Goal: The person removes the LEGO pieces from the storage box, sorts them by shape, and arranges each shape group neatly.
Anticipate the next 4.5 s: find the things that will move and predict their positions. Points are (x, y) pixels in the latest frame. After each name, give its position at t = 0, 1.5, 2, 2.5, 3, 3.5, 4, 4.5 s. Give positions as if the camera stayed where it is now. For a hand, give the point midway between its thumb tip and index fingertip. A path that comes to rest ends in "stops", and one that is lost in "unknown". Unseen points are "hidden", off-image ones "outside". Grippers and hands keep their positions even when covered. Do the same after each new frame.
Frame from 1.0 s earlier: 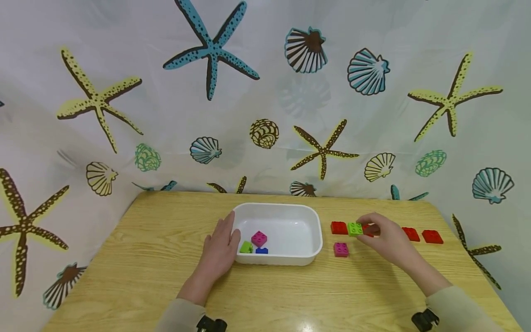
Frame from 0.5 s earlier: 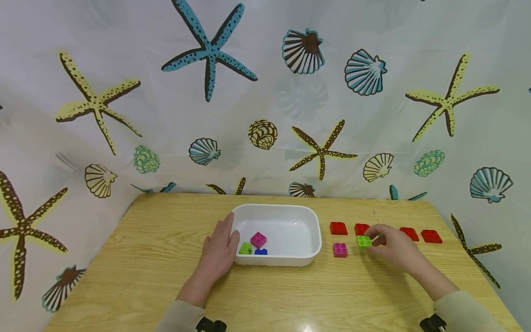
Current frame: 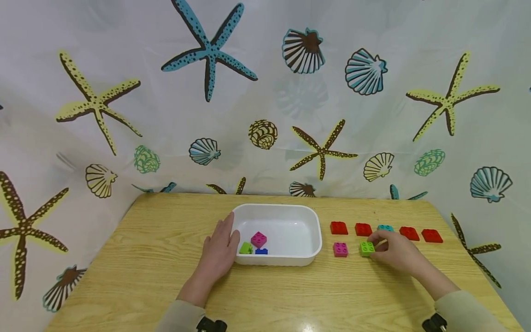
right hand: (344, 241) (342, 235) (324, 221) (303, 218) (281, 218) (265, 222) (255, 223) (246, 224)

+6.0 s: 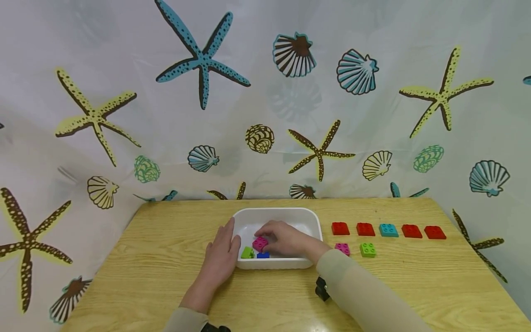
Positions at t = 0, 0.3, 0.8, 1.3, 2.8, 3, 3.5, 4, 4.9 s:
pink square LEGO brick: (261, 243) (260, 244) (260, 242) (260, 237) (299, 225) (305, 225) (321, 229) (338, 228) (369, 230)
right hand: (245, 234) (246, 235) (246, 234) (246, 232) (281, 221) (287, 221) (301, 225) (316, 223) (343, 226)

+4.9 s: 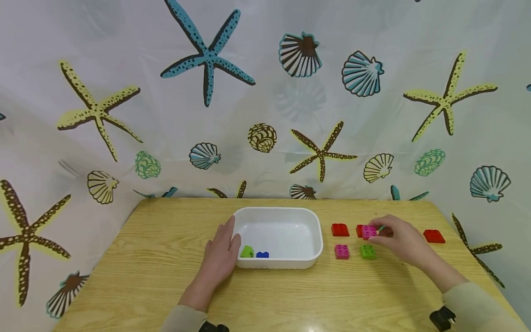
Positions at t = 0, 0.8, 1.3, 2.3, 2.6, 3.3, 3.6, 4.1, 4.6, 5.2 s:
pink square LEGO brick: (369, 231) (384, 238) (392, 245) (391, 251) stops
right hand: (344, 227) (357, 231) (365, 238) (364, 244) (365, 244) (366, 241) (363, 231) (340, 223) (308, 219) (282, 219)

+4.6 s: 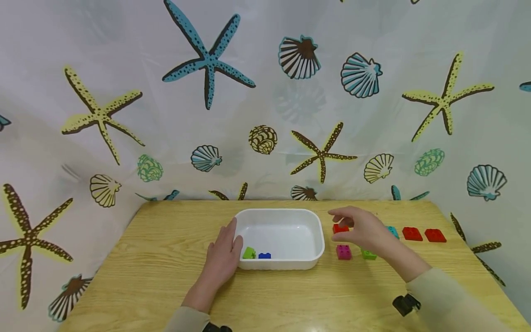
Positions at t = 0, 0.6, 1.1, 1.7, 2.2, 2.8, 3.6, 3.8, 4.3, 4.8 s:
dark blue square LEGO brick: (265, 256) (265, 256) (265, 256) (265, 256) (265, 256) (265, 256) (263, 257) (263, 257) (263, 254) (267, 243)
right hand: (310, 219) (284, 220) (268, 223) (256, 229) (251, 236) (252, 242) (253, 245) (253, 245) (253, 244) (256, 235)

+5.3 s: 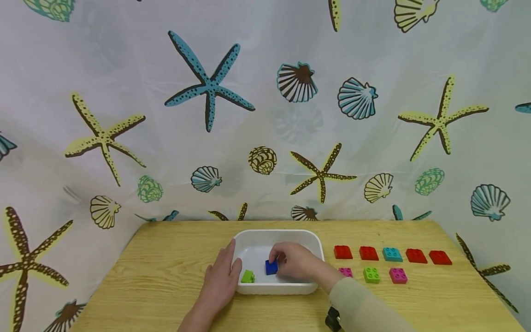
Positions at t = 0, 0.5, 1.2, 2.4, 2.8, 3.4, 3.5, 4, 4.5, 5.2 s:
dark blue square LEGO brick: (271, 267) (272, 267) (271, 267) (286, 261) (294, 260) (309, 258) (311, 257) (330, 256) (353, 253) (382, 254)
right hand: (261, 258) (255, 256) (256, 257) (270, 253) (278, 253) (291, 251) (294, 251) (311, 247) (330, 246) (356, 247)

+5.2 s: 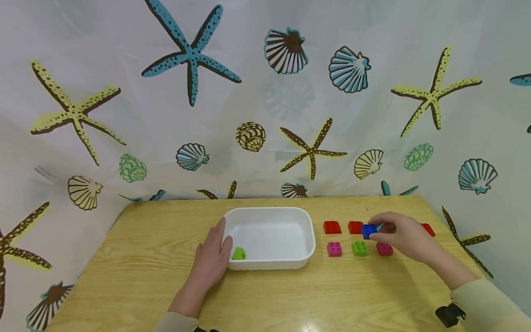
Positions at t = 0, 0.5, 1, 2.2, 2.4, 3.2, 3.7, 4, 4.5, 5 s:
dark blue square LEGO brick: (369, 231) (388, 233) (402, 236) (410, 247) stops
right hand: (345, 225) (362, 226) (374, 228) (381, 237) (381, 237) (378, 231) (356, 217) (333, 215) (299, 218) (279, 221)

